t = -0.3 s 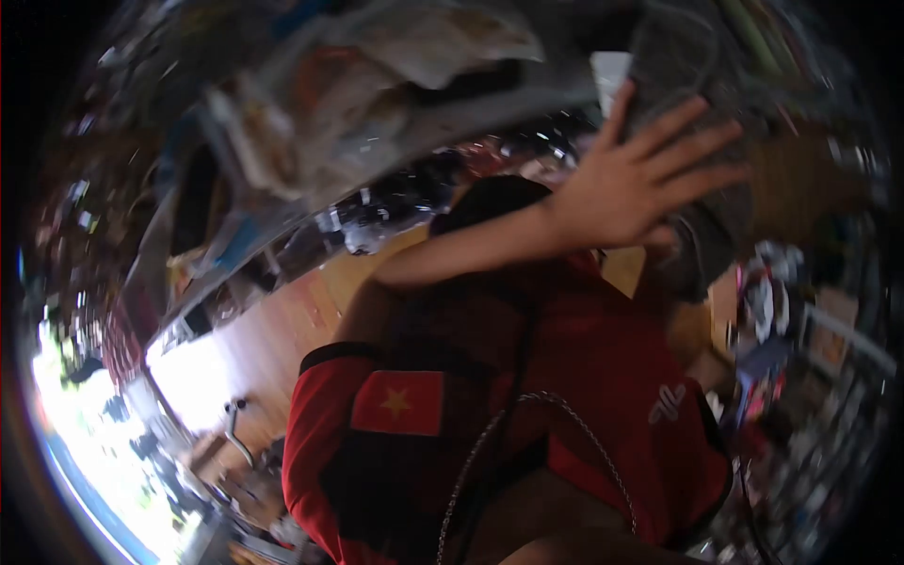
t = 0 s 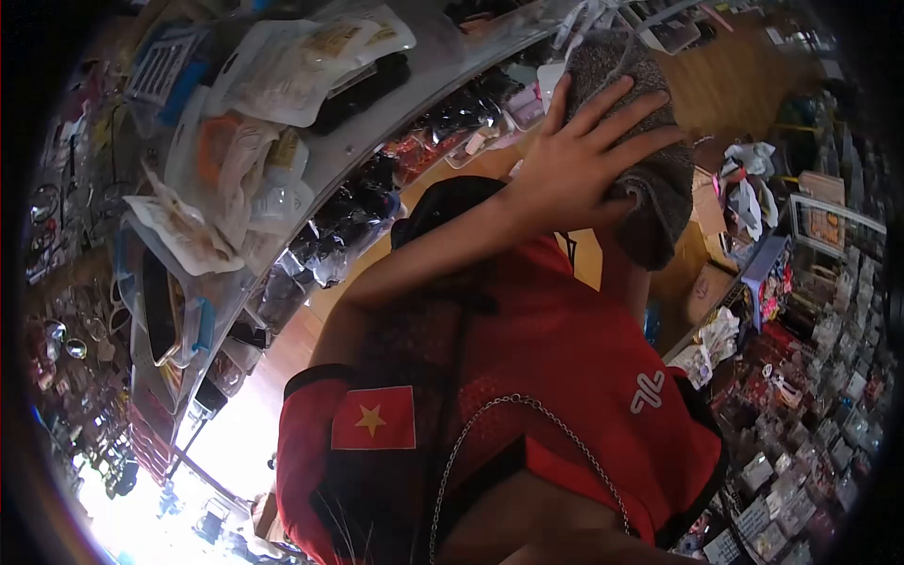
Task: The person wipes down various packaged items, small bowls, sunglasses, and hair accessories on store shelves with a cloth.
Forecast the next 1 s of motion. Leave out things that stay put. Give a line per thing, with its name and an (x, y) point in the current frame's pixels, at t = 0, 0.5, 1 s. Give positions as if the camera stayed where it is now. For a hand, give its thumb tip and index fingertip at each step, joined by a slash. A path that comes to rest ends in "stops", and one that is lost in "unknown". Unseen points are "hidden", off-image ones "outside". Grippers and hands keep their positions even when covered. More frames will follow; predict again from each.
gray-brown cleaning cloth: (643, 148) (690, 191) (523, 88)
left hand: (615, 197)/(680, 140) (669, 202)/(715, 175) (492, 114)/(517, 56)

